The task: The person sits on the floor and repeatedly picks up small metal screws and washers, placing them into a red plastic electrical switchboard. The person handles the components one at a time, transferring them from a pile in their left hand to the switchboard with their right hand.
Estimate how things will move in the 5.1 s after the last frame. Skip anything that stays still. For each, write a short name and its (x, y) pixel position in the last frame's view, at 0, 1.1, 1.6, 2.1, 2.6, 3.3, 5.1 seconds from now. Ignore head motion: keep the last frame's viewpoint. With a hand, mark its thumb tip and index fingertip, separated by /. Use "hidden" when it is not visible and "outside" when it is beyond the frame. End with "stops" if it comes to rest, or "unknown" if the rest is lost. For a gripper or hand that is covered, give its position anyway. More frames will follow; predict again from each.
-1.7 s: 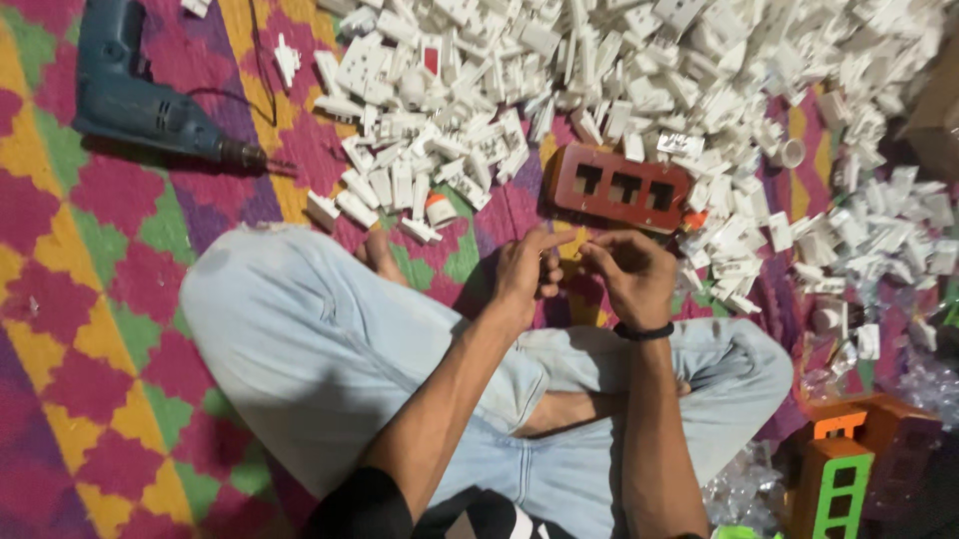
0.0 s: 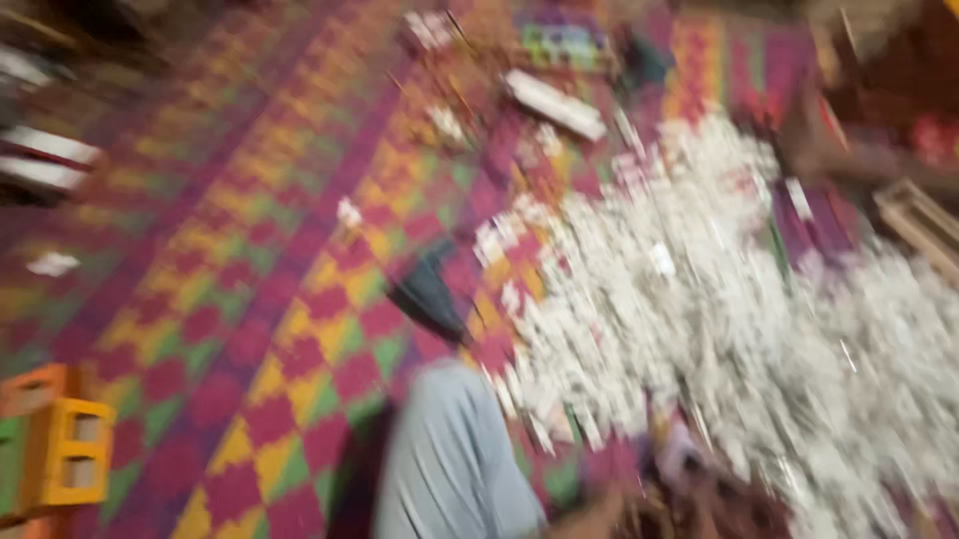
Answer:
left hand: (642, 459)/(645, 480) (642, 510)/(658, 526) (652, 519)/(659, 533) (638, 510)/(644, 519) (638, 505)/(650, 519) (663, 487)/(671, 509) unknown

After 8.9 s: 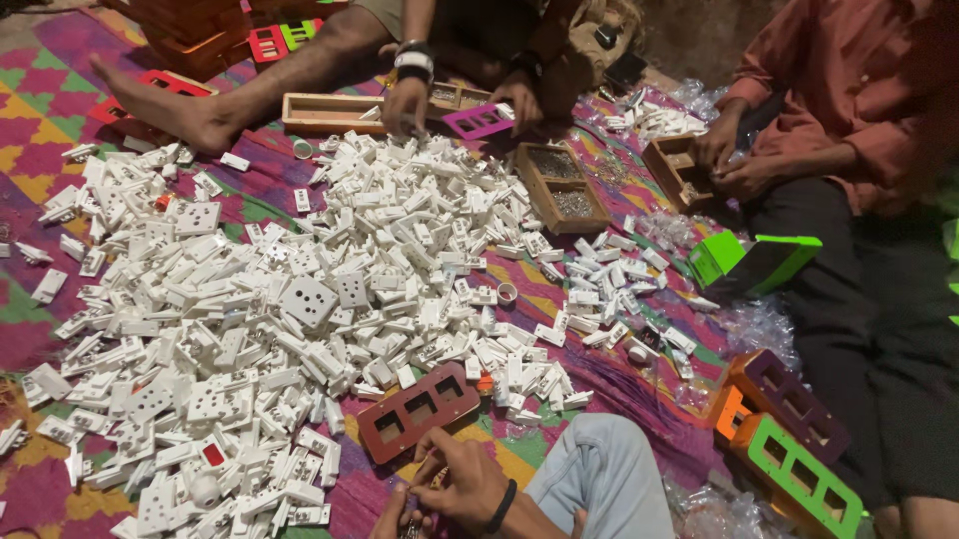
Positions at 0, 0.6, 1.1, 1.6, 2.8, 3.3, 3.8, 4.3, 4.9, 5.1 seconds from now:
left hand: (401, 474)/(426, 481) (398, 474)/(423, 473) (393, 499)/(423, 490) (393, 492)/(430, 474) (376, 496)/(416, 469) (391, 493)/(426, 470) (400, 489)/(428, 469) (408, 490)/(426, 469) (401, 496)/(420, 470) (394, 502)/(419, 474)
right hand: (415, 491)/(423, 459) (420, 489)/(425, 461) (439, 452)/(445, 432) (435, 460)/(450, 442) (443, 480)/(433, 465) (435, 515)/(431, 494) (432, 474)/(437, 457) (430, 463)/(451, 447) (428, 472)/(450, 455) (443, 470)/(438, 455)

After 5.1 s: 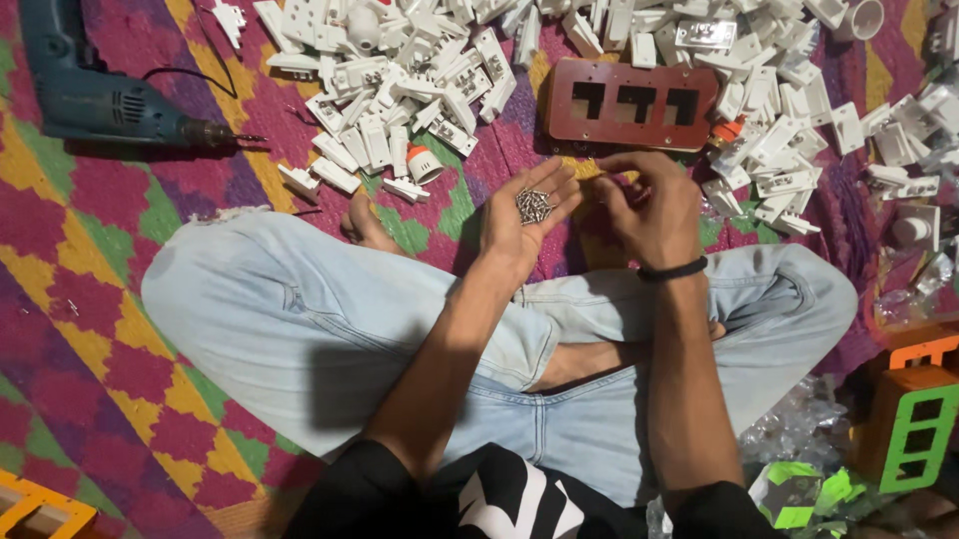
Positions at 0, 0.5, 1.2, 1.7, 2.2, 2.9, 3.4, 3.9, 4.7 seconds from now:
handful of small metal screws: (533, 207) (530, 215) (535, 214) (542, 213) (537, 207) (547, 204) (549, 208) (553, 208) (538, 213)
left hand: (525, 174)/(560, 165) (530, 185)/(553, 179) (542, 182)/(568, 175) (545, 183)/(566, 171) (542, 176)/(566, 163) (531, 161)/(576, 159) (545, 175)/(573, 167) (554, 178)/(570, 165) (536, 174)/(573, 167)
right hand: (603, 183)/(609, 165) (581, 199)/(584, 188) (594, 177)/(609, 176) (579, 181)/(604, 172) (590, 170)/(618, 162) (578, 206)/(574, 181) (579, 193)/(584, 185) (568, 189)/(572, 178) (588, 165)/(623, 162)

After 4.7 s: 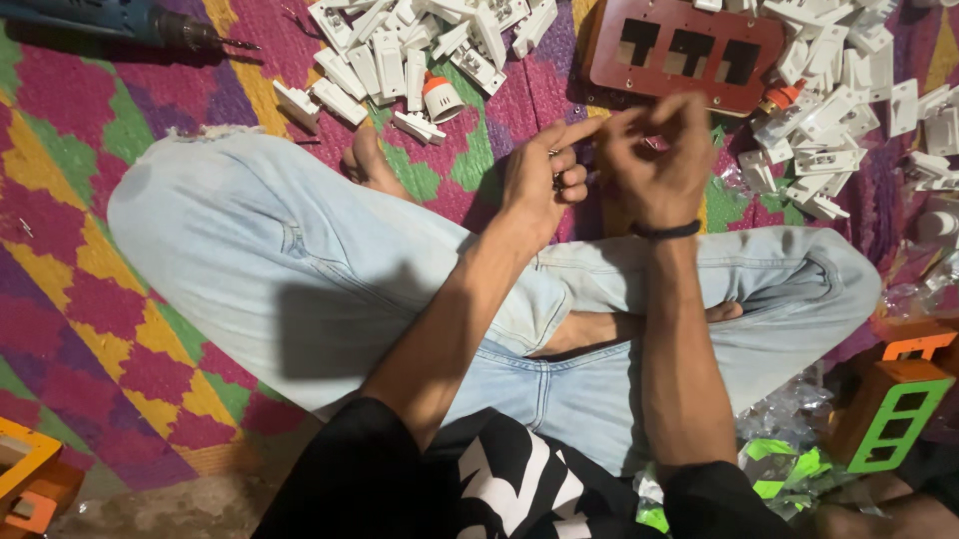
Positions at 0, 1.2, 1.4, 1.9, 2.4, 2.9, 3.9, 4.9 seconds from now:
left hand: (560, 124)/(599, 121) (551, 118)/(595, 115) (552, 119)/(595, 117) (583, 130)/(606, 137) (576, 125)/(610, 122) (569, 126)/(599, 124) (556, 120)/(598, 115) (564, 128)/(594, 123)
right hand: (622, 119)/(662, 120) (586, 174)/(586, 144) (592, 170)/(594, 153) (633, 142)/(637, 132) (635, 129)/(632, 121) (619, 133)/(618, 130) (594, 162)/(602, 149) (607, 130)/(652, 114)

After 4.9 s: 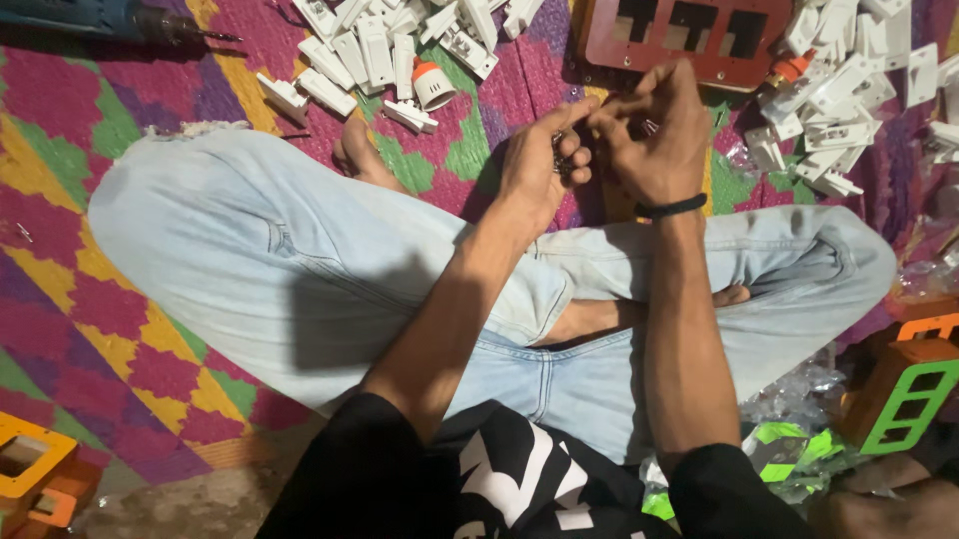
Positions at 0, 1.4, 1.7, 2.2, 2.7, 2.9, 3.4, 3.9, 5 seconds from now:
handful of small metal screws: (557, 151) (529, 131) (555, 139) (557, 151) hidden hidden hidden (549, 161) (549, 154)
left hand: (562, 109)/(594, 103) (515, 94)/(547, 71) (549, 97)/(587, 82) (567, 106)/(594, 99) (531, 101)/(552, 91) (526, 108)/(550, 91) (529, 106)/(552, 93) (549, 121)/(577, 96) (553, 120)/(579, 94)
right hand: (606, 110)/(652, 91) (597, 128)/(595, 100) (575, 143)/(580, 123) (623, 125)/(632, 114) (618, 112)/(619, 79) (594, 98)/(585, 72) (581, 85)/(587, 77) (590, 110)/(614, 92) (602, 96)/(647, 91)

